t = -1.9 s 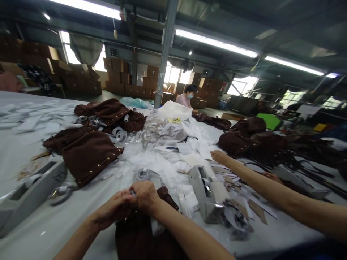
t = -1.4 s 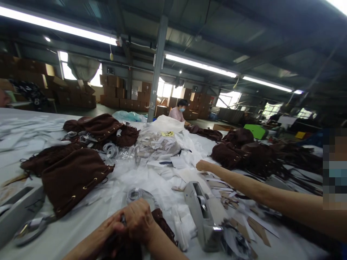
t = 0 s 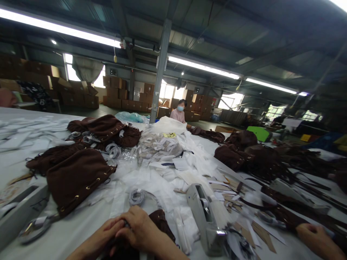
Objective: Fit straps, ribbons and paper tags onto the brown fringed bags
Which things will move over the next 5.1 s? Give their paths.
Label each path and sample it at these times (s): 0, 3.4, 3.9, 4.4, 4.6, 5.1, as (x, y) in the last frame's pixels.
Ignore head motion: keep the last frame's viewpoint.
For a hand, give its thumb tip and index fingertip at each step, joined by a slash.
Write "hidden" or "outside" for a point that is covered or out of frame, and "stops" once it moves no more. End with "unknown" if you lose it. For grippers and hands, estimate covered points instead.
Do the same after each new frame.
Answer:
coiled strap in white wrap: (126, 225) hidden hidden hidden (120, 217) (115, 213)
thin cardboard strip: hidden hidden (239, 201) (230, 190) (184, 203) (123, 219)
right hand: (116, 233)/(119, 221) (228, 200)/(230, 200) (238, 201)/(238, 204) (225, 191)/(227, 192) (190, 209)/(190, 210) (123, 216)/(125, 227)

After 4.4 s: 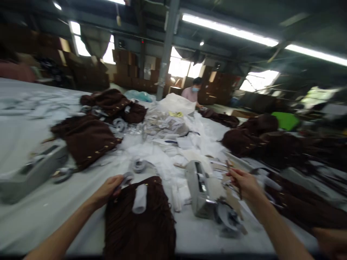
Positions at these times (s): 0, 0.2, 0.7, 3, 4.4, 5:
coiled strap in white wrap: hidden (123, 177) (118, 174) (129, 168) (127, 170) (127, 172)
thin cardboard strip: (230, 169) (179, 173) (124, 178) (125, 163) (128, 178) (126, 164)
right hand: (224, 170)/(227, 171) (183, 178)/(184, 179) (125, 176)/(126, 185) unknown

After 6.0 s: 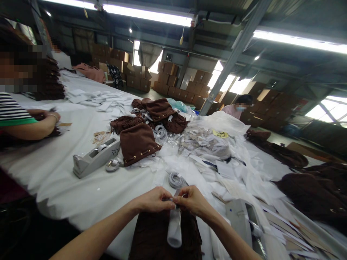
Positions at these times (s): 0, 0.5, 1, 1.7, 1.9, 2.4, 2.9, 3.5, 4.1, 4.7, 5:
coiled strap in white wrap: (175, 198) (178, 208) (169, 197) (163, 183) (160, 186) (160, 186) (158, 181) (158, 185) (162, 183) (160, 190) (159, 190)
piece of clear tape: hidden hidden hidden hidden hidden hidden hidden outside (168, 177) (230, 234) outside
left hand: (175, 206)/(170, 211) (173, 214)/(170, 216) (173, 204)/(168, 211) (167, 179)/(166, 186) (164, 178)/(165, 187) (163, 179)/(161, 188) (161, 176)/(159, 186) (158, 186)/(156, 191) (157, 179)/(158, 186) (156, 187)/(155, 194) (157, 189)/(154, 196)
right hand: (173, 197)/(179, 203) (183, 207)/(176, 207) (175, 197)/(173, 201) (171, 182)/(166, 186) (170, 188)/(161, 186) (168, 182)/(167, 188) (168, 192)/(165, 198) outside (161, 190)/(166, 173) (284, 253)/(273, 254) outside

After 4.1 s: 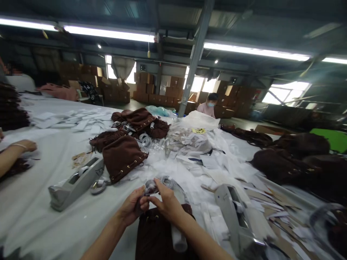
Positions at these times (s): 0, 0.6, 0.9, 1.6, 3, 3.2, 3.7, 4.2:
coiled strap in white wrap: (150, 188) (150, 196) (150, 196) (151, 198) (152, 192) (152, 191) (147, 192) (148, 190)
piece of clear tape: (155, 181) (216, 215) (254, 237) (259, 250) (152, 195) (152, 194) (150, 196) (148, 193)
left hand: (145, 186)/(146, 193) (145, 194)/(146, 201) (146, 196)/(145, 203) (149, 197)/(145, 208) (153, 194)/(153, 200) (153, 193)/(153, 200) (147, 186)/(148, 196) (144, 186)/(148, 194)
right hand: (150, 195)/(152, 178) (253, 215)/(249, 219) (258, 230)/(253, 240) (266, 258)/outside (154, 193)/(155, 202) (155, 192)/(157, 201) (151, 194)/(150, 198) (150, 191)/(151, 195)

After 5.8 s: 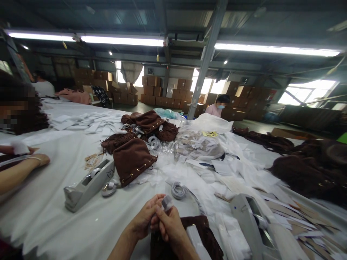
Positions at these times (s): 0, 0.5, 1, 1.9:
brown fringed bag: (187, 242) (187, 242) outside outside
coiled strap in white wrap: (166, 203) (157, 196) (152, 195) (155, 196)
left hand: (163, 200)/(167, 199) (153, 191)/(152, 206) (153, 189)/(154, 195) (167, 227)/(168, 220)
right hand: (157, 204)/(154, 215) (146, 218)/(154, 200) outside (187, 189)/(189, 195)

